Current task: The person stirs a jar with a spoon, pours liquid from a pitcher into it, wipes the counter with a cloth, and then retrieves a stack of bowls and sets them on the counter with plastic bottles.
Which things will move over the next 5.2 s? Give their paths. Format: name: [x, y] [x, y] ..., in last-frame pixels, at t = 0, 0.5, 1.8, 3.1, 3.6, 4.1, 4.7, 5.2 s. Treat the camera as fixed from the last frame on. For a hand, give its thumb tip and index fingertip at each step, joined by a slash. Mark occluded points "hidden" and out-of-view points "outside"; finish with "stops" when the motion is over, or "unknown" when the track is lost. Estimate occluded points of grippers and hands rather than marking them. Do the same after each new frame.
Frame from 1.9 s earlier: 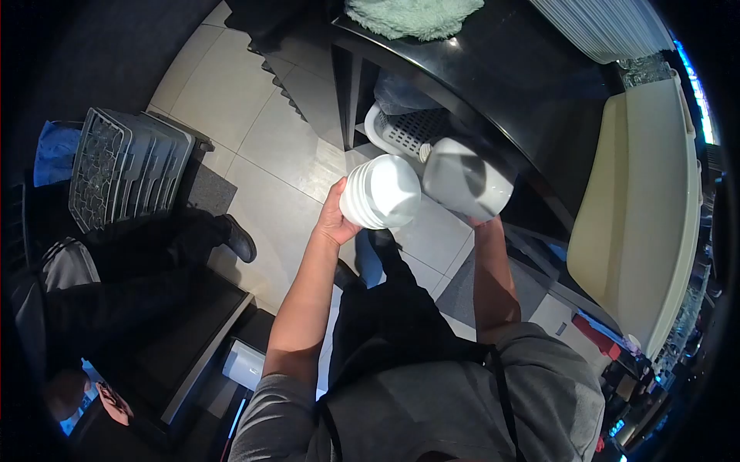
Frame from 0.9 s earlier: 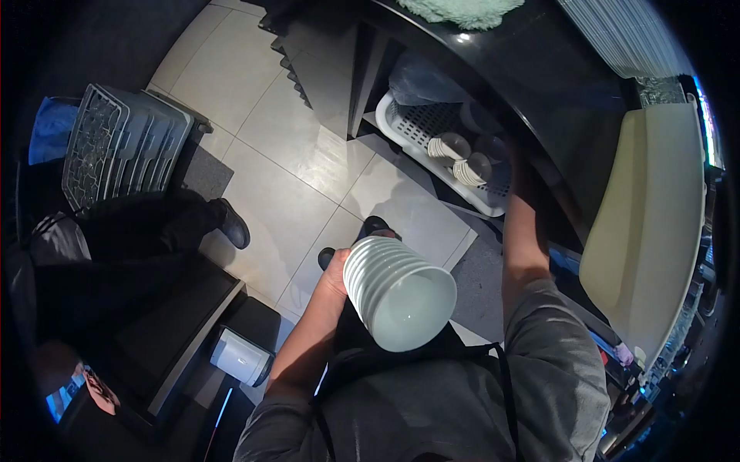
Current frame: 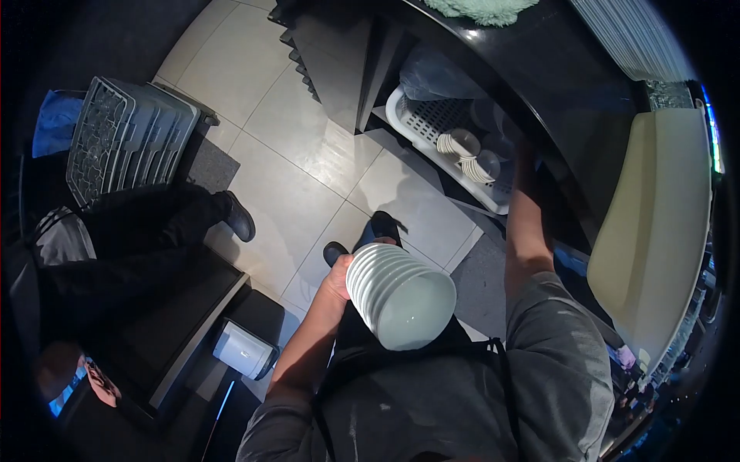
stack of white bowls: [398, 295] [380, 280] outside outside outside outside outside outside
white bowl: [415, 310] [403, 285] hidden hidden hidden hidden hidden hidden
white bowl: hidden [490, 264] outside hidden hidden hidden hidden hidden
left hand: [349, 257]/[390, 246] [326, 247]/[365, 230] [487, 439]/[471, 427] outside outside outside outside outside
right hand: [527, 125]/[530, 118] [498, 255]/[475, 237] outside outside outside outside outside outside

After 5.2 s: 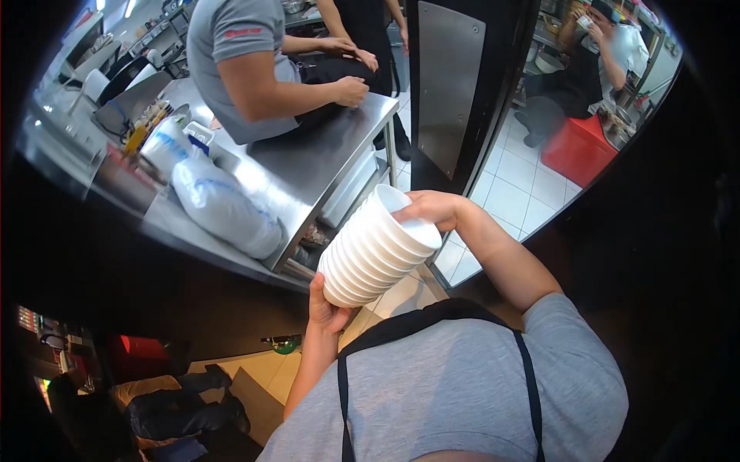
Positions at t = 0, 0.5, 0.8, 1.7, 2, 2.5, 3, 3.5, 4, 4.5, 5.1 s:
stack of white bowls: [376, 248] [458, 156] [479, 127] [463, 60] [448, 47] [449, 42] [428, 14] [382, 12] [333, 11] [285, 23] [241, 39]
left hand: [313, 271]/[344, 252] [414, 155]/[427, 164] [444, 117]/[454, 134] [438, 58]/[441, 70] [422, 47]/[427, 59] [428, 35]/[433, 49] [411, 10]/[415, 23] [368, 11]/[371, 21] [322, 13]/[326, 22] [279, 23]/[280, 31] [235, 42]/[238, 49]
right hand: [387, 220]/[376, 219] [474, 144]/[465, 148] [500, 127]/[493, 129] [465, 50]/[457, 55] [452, 40]/[444, 47] [464, 43]/[460, 47] [437, 14]/[432, 18] [390, 11]/[385, 14] [339, 8]/[336, 12] [284, 23]/[282, 27] [242, 39]/[240, 43]

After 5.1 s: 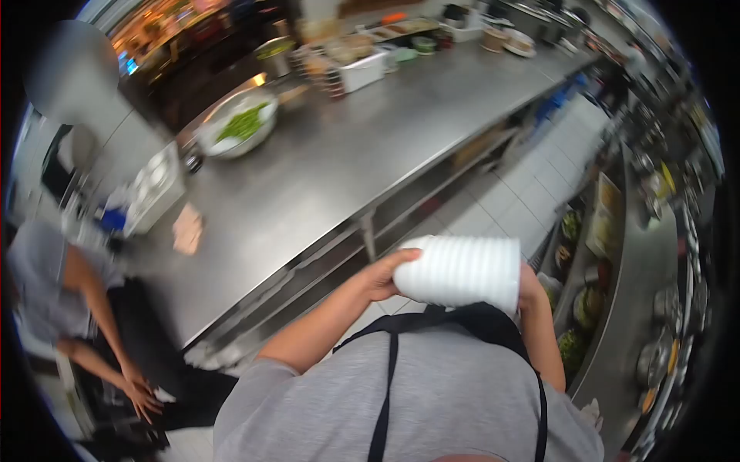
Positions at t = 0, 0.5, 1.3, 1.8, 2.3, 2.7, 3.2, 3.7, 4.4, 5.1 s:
stack of white bowls: [459, 271] [531, 125] [493, 49] stops
left hand: [418, 251]/[433, 252] [492, 114]/[495, 128] [469, 56]/[477, 63] [467, 62]/[467, 70] [449, 65]/[439, 61] [421, 80]/[413, 83] stops
right hand: [496, 265]/[487, 254] [542, 124]/[530, 127] [495, 42]/[490, 49] [487, 38]/[482, 43] [487, 21]/[478, 29] [472, 3]/[472, 4] [460, 16]/[457, 17] [461, 18]/[459, 18] [457, 18]/[455, 17] [458, 3]/[456, 6]

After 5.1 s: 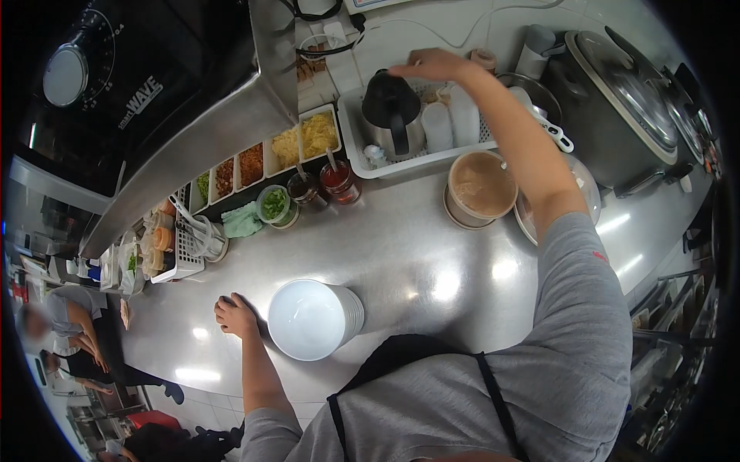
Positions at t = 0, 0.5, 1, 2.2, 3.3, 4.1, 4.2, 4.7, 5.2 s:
clear jar with brown contents: hidden hidden [447, 91] [507, 40] [510, 55] stops
right hand: [394, 77]/[418, 70] [392, 105]/[387, 76] [440, 99]/[448, 86] [521, 26]/[527, 30] [417, 185]/[426, 172] [473, 137]/[470, 123] [472, 136]/[468, 126] [468, 138]/[467, 143] [469, 133]/[469, 143]

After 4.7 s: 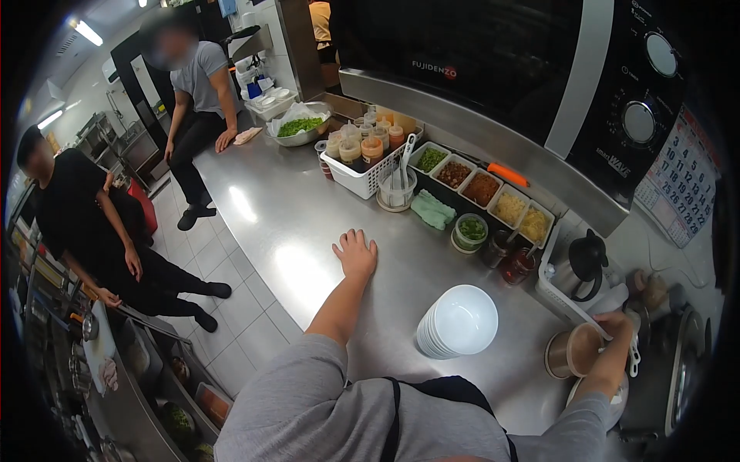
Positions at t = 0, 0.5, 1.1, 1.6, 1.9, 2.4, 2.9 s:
stacks of translucent plastic cups: [608, 303] [608, 303] [612, 301] [635, 303] [609, 308] [506, 312] [506, 312]
right hand: [595, 318]/[589, 320] [597, 315]/[589, 321] [607, 317]/[604, 315] [629, 315]/[630, 305] [601, 331]/[605, 316] [548, 337]/[552, 316] [584, 305]/[592, 300]

